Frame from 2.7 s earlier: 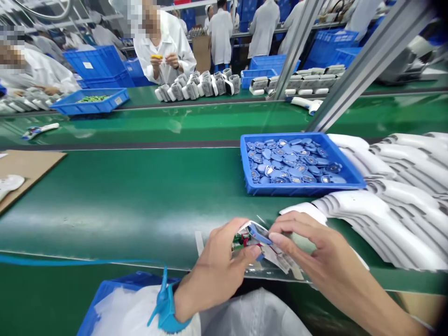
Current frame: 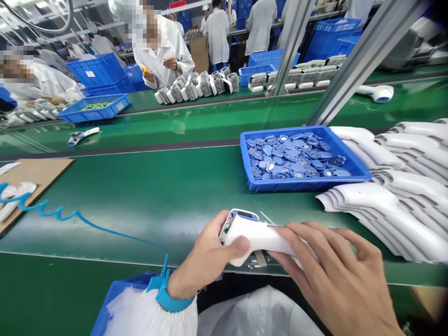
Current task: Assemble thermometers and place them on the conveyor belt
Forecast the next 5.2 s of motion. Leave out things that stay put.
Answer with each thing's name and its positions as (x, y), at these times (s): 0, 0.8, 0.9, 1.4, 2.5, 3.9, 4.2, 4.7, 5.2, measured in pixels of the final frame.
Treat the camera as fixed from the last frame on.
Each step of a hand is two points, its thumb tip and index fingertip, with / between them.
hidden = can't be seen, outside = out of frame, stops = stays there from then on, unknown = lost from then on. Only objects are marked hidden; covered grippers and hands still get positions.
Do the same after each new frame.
white and blue thermometer body: (249, 224) (249, 236) (253, 239) (269, 251) (197, 215) (266, 220) (261, 230) (245, 226) (222, 229)
white thermometer cover shell: (262, 239) (238, 247) (244, 249) (266, 256) (198, 215) (271, 221) (266, 233) (248, 222) (229, 232)
blue battery cap: hidden hidden hidden hidden hidden (292, 223) (298, 239) hidden hidden
left hand: (250, 231)/(247, 222) (254, 258)/(257, 250) (253, 264)/(262, 259) (283, 273)/(271, 252) (207, 206)/(196, 208) (276, 225)/(273, 217) (252, 207)/(243, 219) (235, 209)/(235, 213) (204, 183)/(209, 208)
right hand: (278, 246)/(277, 230) (232, 216)/(250, 237) (229, 217)/(246, 243) (286, 218)/(281, 250) (263, 160)/(266, 162) (280, 218)/(266, 208) (285, 238)/(277, 225) (266, 224)/(263, 256) (231, 242)/(235, 247)

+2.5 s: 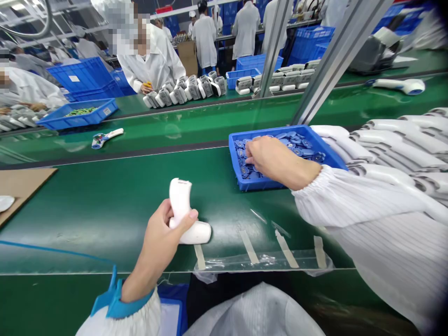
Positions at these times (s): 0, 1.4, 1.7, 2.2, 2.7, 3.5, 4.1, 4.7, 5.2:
white and blue thermometer body: (186, 217) (255, 217) (251, 228) (235, 225) (211, 229) (183, 110) (216, 110) stops
white thermometer cover shell: (186, 217) (257, 218) (253, 230) (236, 221) (216, 231) (183, 112) (216, 110) stops
blue battery cap: hidden (278, 218) (284, 233) hidden hidden hidden hidden hidden hidden
white and blue thermometer body: (106, 138) (106, 138) (106, 138) (106, 138) (106, 138) (150, 126) (169, 121) (253, 235) (237, 215)
left hand: (198, 208)/(188, 210) (264, 221)/(262, 214) (241, 206)/(233, 218) (223, 208)/(224, 213) (194, 185)/(200, 210) (175, 116)/(175, 123) (176, 121)/(174, 124) (259, 236)/(258, 233) (221, 197)/(230, 210)
right hand: (252, 160)/(254, 162) (267, 214)/(254, 206) (273, 233)/(265, 222) (255, 221)/(255, 253) (222, 242)/(228, 246) unknown

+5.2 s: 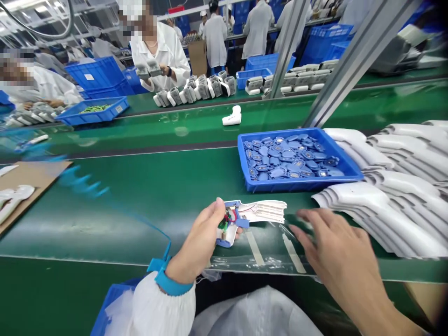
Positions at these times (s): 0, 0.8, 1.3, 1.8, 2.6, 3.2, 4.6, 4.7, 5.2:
white and blue thermometer body: (246, 217) (249, 210) (253, 220) (244, 228) (243, 235) (268, 267) (206, 185) (201, 181) (241, 196)
white thermometer cover shell: (364, 201) (364, 201) (317, 226) (283, 243) (240, 239) (263, 255) (206, 189) (201, 184) (237, 200)
blue battery cap: hidden hidden hidden hidden hidden hidden hidden (265, 172) (258, 188)
left hand: (229, 197)/(237, 211) (245, 207)/(246, 208) (244, 207)/(247, 222) (234, 203)/(253, 217) (265, 250)/(260, 236) (268, 261)/(276, 254) (209, 196)/(201, 188) (209, 189)/(201, 185) (247, 207)/(247, 191)
right hand: (295, 223)/(296, 221) (267, 224)/(259, 217) unknown

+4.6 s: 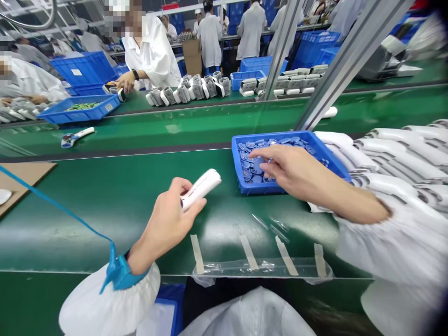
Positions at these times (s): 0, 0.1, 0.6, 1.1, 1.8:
white and blue thermometer body: (199, 190) (195, 188) (230, 203) (243, 205) (224, 220)
white thermometer cover shell: (199, 192) (195, 187) (231, 203) (244, 208) (225, 216)
blue battery cap: hidden (260, 175) (253, 192) (258, 214) (265, 244)
left hand: (204, 199)/(195, 191) (203, 193)/(195, 188) (241, 211)/(241, 195) (241, 215)/(242, 210) (215, 205)/(214, 209)
right hand: (261, 166)/(247, 159) (256, 175)/(248, 167) (250, 196)/(247, 187) (249, 210)/(248, 206) (245, 216)/(247, 252)

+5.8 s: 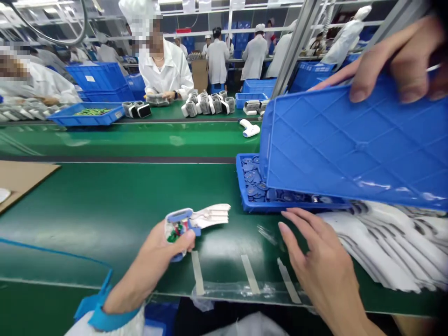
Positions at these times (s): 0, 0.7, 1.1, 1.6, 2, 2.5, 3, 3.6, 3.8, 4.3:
white and blue thermometer body: (193, 223) (233, 261) (239, 254) (244, 238) (238, 252) (223, 235) (239, 266) (242, 267) (242, 267) (241, 263)
left hand: (200, 226)/(196, 223) (231, 251)/(230, 258) (235, 239)/(240, 247) (233, 238)/(238, 229) (233, 260)/(237, 247) (211, 227)/(215, 229) (235, 268)/(228, 243) (230, 255)/(232, 261) (236, 262)/(232, 272) (238, 269)/(228, 257)
right hand: (287, 230)/(287, 217) (243, 264)/(240, 263) (253, 264)/(250, 256) (241, 273)/(234, 254) (252, 247)/(247, 246) (284, 241)/(285, 241) (242, 269)/(247, 275) (243, 266)/(261, 292) (240, 269)/(256, 295) (241, 263)/(256, 286)

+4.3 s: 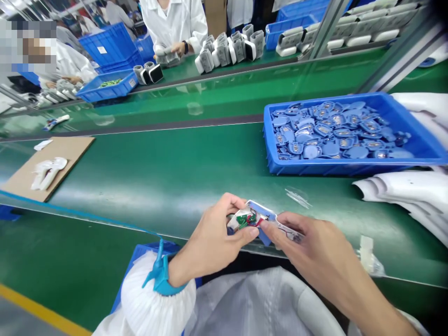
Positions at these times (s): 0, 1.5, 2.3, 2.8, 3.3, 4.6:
white and blue thermometer body: (262, 222) (270, 213) (267, 211) (275, 210) (286, 218) (302, 230)
white thermometer cover shell: (410, 189) (410, 189) (315, 212) (280, 221) (281, 228) (287, 242)
left hand: (259, 226)/(248, 215) (268, 220)/(259, 208) (256, 200)/(261, 204) (283, 229)/(274, 212) (284, 238)/(268, 200) (304, 254)/(297, 233)

